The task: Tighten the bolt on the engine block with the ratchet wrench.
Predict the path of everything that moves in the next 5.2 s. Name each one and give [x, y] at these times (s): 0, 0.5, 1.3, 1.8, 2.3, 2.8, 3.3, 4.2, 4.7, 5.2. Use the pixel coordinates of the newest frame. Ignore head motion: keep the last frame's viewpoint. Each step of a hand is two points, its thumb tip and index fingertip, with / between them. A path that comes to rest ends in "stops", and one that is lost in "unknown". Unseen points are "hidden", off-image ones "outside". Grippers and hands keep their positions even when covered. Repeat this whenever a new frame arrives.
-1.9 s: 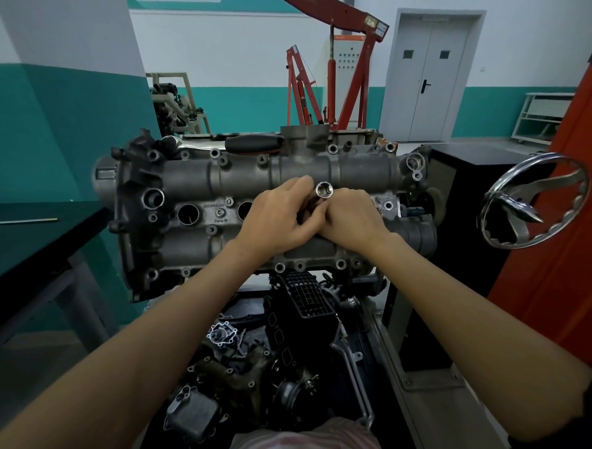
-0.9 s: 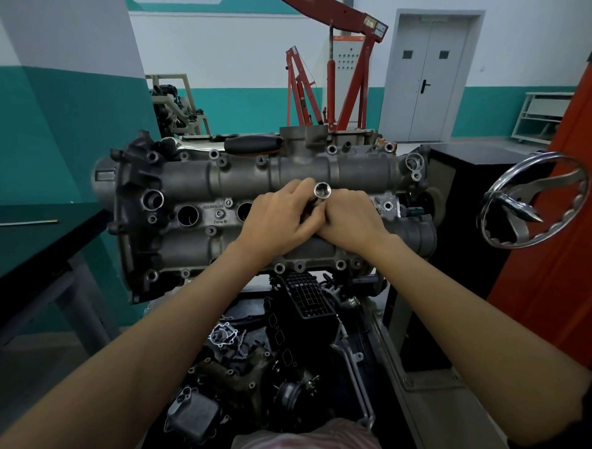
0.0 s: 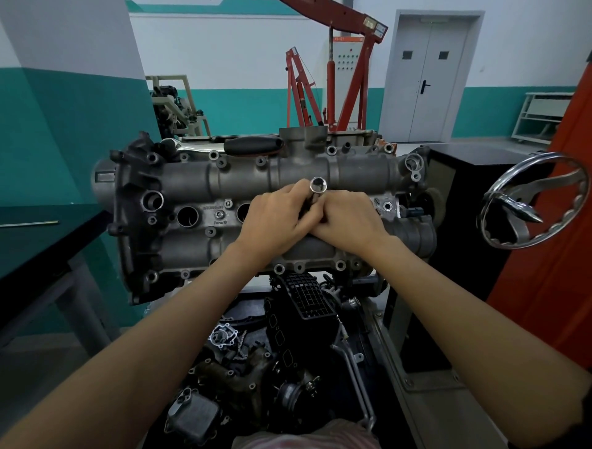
left hand: [322, 195]/[301, 207] [324, 197]/[301, 211] [321, 195]/[292, 215] [318, 198]/[303, 199] [322, 195]/[296, 211] [321, 196]/[299, 205] [324, 195]/[305, 208] [323, 196]/[300, 210] [325, 197]/[297, 215] [320, 195]/[303, 204]

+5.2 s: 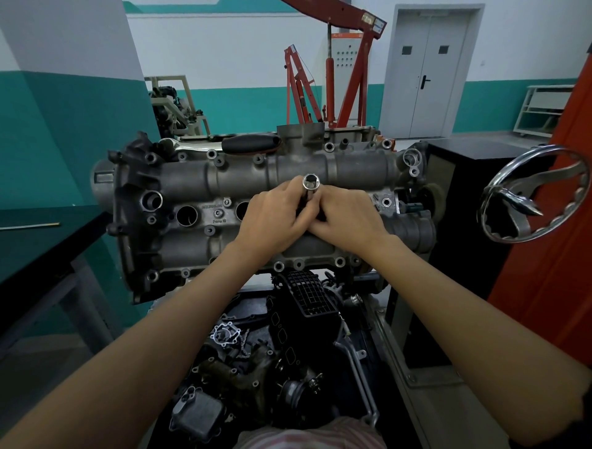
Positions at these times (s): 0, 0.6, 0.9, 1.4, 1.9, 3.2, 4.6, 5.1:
left hand: [318, 192]/[302, 202] [322, 193]/[296, 216] [316, 196]/[303, 202] [324, 194]/[293, 217] [317, 194]/[300, 203] [323, 193]/[297, 215] [322, 193]/[295, 207] [322, 194]/[298, 204]
right hand: [299, 207]/[310, 204] [300, 209]/[323, 215] [302, 208]/[312, 205] [301, 207]/[320, 215] [300, 208]/[308, 200] [295, 208]/[317, 214] [309, 215]/[324, 218] [300, 208]/[311, 197]

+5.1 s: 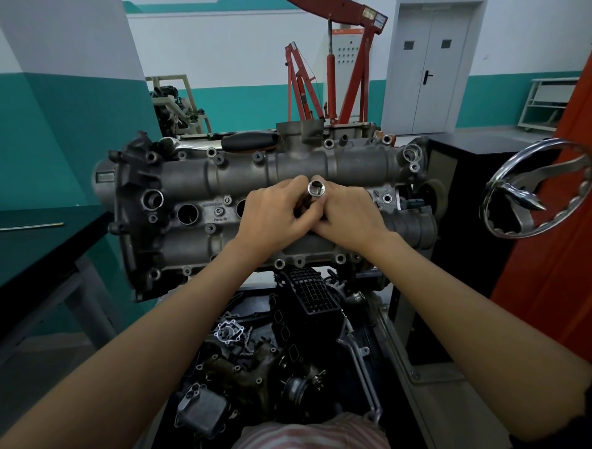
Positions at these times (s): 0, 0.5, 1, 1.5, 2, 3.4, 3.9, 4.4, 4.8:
right hand: [300, 205]/[311, 194] [297, 206]/[320, 212] [302, 205]/[311, 198] [300, 205]/[315, 204] [301, 204]/[321, 211] [301, 206]/[324, 212] [303, 206]/[320, 209] [299, 209]/[322, 213] [298, 205]/[311, 196]

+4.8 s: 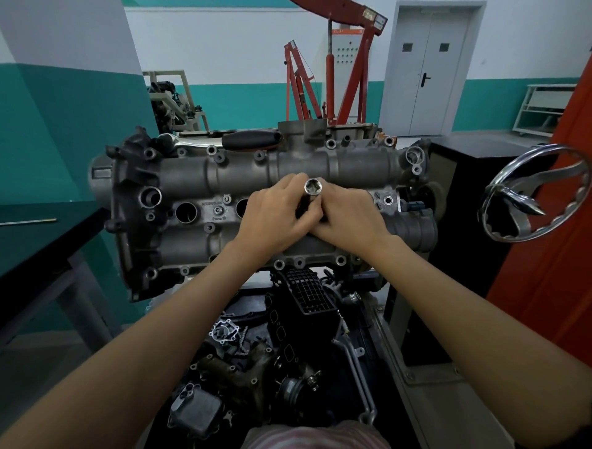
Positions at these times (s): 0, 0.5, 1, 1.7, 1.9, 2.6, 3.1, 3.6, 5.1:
left hand: [317, 192]/[301, 198] [319, 194]/[301, 204] [324, 191]/[299, 211] [322, 192]/[296, 211] [324, 191]/[298, 208] [323, 193]/[298, 203] [324, 193]/[294, 213] [322, 193]/[299, 207] [321, 191]/[293, 211]
right hand: [299, 205]/[312, 197] [307, 207]/[317, 208] [302, 205]/[322, 211] [295, 211]/[315, 210] [305, 207]/[323, 212] [305, 205]/[321, 208] [303, 208]/[317, 208] [298, 208]/[315, 201] [302, 206]/[321, 212]

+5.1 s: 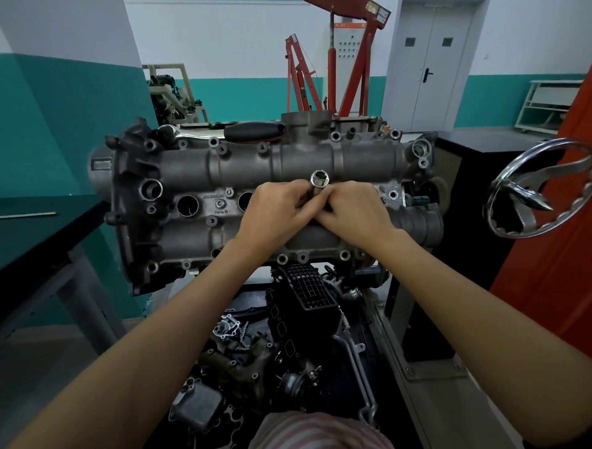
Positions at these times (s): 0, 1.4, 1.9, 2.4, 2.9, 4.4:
left hand: [325, 185]/[296, 205] [324, 186]/[296, 208] [327, 186]/[298, 205] [322, 185]/[304, 195] stops
right hand: [305, 200]/[324, 206] [307, 199]/[325, 205] [301, 202]/[318, 201] [303, 198]/[315, 191] [306, 196]/[315, 185] [303, 201]/[319, 201]

